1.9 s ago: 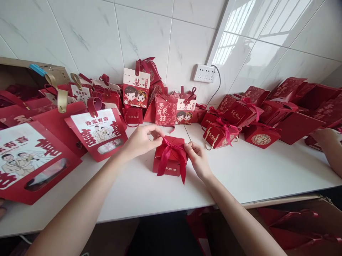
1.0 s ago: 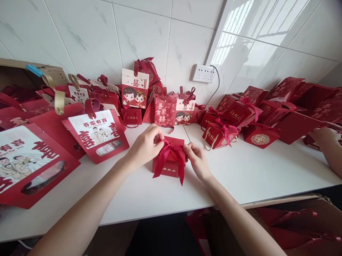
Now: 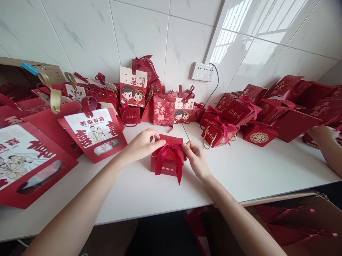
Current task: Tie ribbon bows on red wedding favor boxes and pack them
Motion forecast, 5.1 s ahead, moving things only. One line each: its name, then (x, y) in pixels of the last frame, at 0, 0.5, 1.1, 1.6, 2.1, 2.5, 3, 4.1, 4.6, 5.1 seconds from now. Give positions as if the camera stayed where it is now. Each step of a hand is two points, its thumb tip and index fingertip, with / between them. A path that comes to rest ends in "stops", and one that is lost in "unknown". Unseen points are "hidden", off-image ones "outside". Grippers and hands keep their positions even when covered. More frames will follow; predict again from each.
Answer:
red favor box with ribbon bow: (168, 156) (168, 156) (172, 155) (175, 156) (187, 155) (240, 194) (317, 242) outside outside outside
left hand: (165, 140)/(155, 145) (160, 134)/(153, 142) (166, 138)/(155, 146) (165, 136)/(159, 148) (176, 147)/(170, 152) (258, 246)/outside (272, 213)/(284, 218) (266, 243)/(266, 249) (267, 244)/(267, 251) (268, 246)/(270, 252)
right hand: (183, 143)/(185, 155) (183, 144)/(186, 155) (188, 142)/(190, 154) (194, 146)/(192, 148) (189, 174)/(205, 136) (234, 217)/(295, 178) (298, 255)/outside outside unknown

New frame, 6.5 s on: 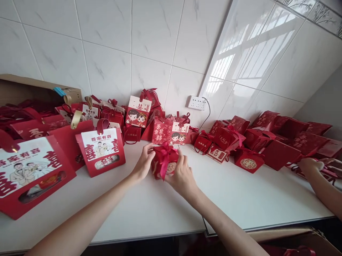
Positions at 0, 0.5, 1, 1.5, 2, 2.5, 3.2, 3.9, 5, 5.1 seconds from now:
red favor box with gold rope handles: (166, 163) (164, 168) (168, 162) (170, 161) (179, 159) (179, 172) (174, 199) (184, 203) (167, 207) (165, 206)
left hand: (155, 151)/(155, 145) (158, 171)/(148, 166) (161, 163)/(155, 166) (135, 141)/(134, 143) (156, 119)/(160, 120) (185, 111)/(192, 107) (157, 190)/(157, 184) (154, 201)/(144, 202) (144, 155)/(141, 158) (144, 156)/(141, 158)
right hand: (161, 168)/(178, 148) (172, 154)/(174, 164) (180, 154)/(182, 161) (204, 145)/(205, 151) (208, 127)/(206, 134) (207, 109)/(207, 119) (196, 205)/(201, 208) (211, 183)/(216, 191) (215, 231)/(230, 238) (213, 219)/(225, 229)

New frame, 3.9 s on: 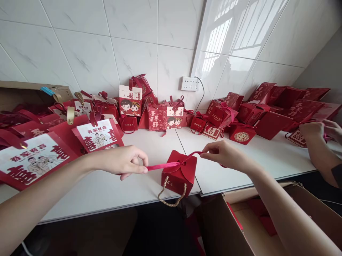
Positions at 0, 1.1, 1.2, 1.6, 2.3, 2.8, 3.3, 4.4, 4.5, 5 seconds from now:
red favor box with gold rope handles: (179, 173) (163, 176) (162, 175) (163, 175) (165, 180) (169, 181) (171, 182) (169, 183) stops
left hand: (150, 171)/(143, 174) (137, 137)/(135, 141) (137, 138)/(135, 141) (157, 162)/(152, 161) (152, 170)/(140, 182) (154, 174)/(152, 187) (154, 175)/(141, 186) (156, 168)/(154, 168) (161, 168)/(160, 169) (176, 156)/(175, 159)
right hand: (199, 153)/(205, 160) (198, 184)/(211, 188) (197, 177)/(208, 184) (177, 164)/(175, 156) (177, 176)/(188, 181) (182, 171)/(190, 180) (186, 172)/(195, 181) (173, 164)/(166, 165) (173, 164)/(168, 164) (171, 165)/(170, 165)

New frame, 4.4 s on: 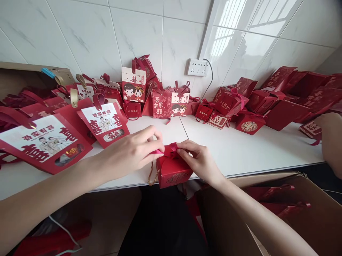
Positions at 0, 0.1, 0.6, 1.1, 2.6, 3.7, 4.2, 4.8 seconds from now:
red favor box with gold rope handles: (174, 167) (173, 168) (174, 168) (174, 156) (178, 168) (176, 169) (173, 172) (172, 171)
left hand: (161, 151)/(159, 153) (166, 151)/(165, 153) (181, 141)/(180, 144) (157, 143)/(154, 146) (170, 165)/(156, 169) (161, 167)/(161, 161) (170, 152)/(169, 153) (170, 144)/(171, 146)
right hand: (178, 150)/(171, 150) (177, 149)/(172, 149) (176, 150)/(174, 150) (189, 147)/(189, 147) (194, 160)/(199, 176) (177, 154)/(170, 156) (174, 153)/(173, 147) (173, 153)/(182, 144)

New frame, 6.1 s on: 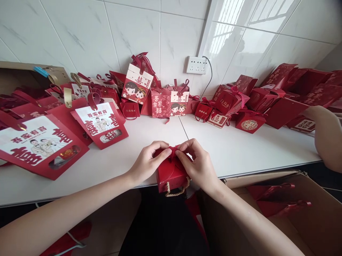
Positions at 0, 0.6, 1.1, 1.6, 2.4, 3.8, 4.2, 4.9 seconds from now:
left hand: (171, 150)/(172, 152) (173, 151)/(171, 156) (170, 150)/(168, 156) (174, 153)/(170, 153) (174, 152)/(167, 155) (163, 159)/(154, 168) (161, 160)/(153, 167) (162, 156)/(159, 162)
right hand: (177, 152)/(180, 153) (180, 153)/(180, 156) (180, 155)/(176, 155) (176, 158)/(172, 157) (179, 157)/(175, 161) (179, 160)/(186, 167) (185, 160)/(191, 165) (173, 161)/(167, 161)

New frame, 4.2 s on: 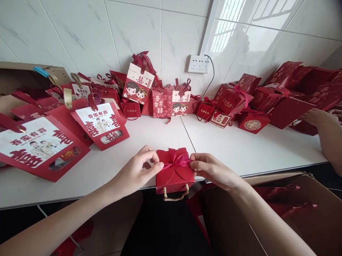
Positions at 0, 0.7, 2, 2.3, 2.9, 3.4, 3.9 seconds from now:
left hand: (163, 161)/(155, 168) (164, 157)/(161, 163) (162, 159)/(149, 168) (161, 160)/(148, 168) (172, 161)/(178, 161) (173, 164)/(181, 159) (174, 163)/(179, 154)
right hand: (188, 162)/(194, 167) (175, 163)/(170, 162) (189, 162)/(197, 173) (192, 161)/(200, 171) (178, 140)/(181, 148) (184, 138)/(188, 147) (187, 163)/(196, 174)

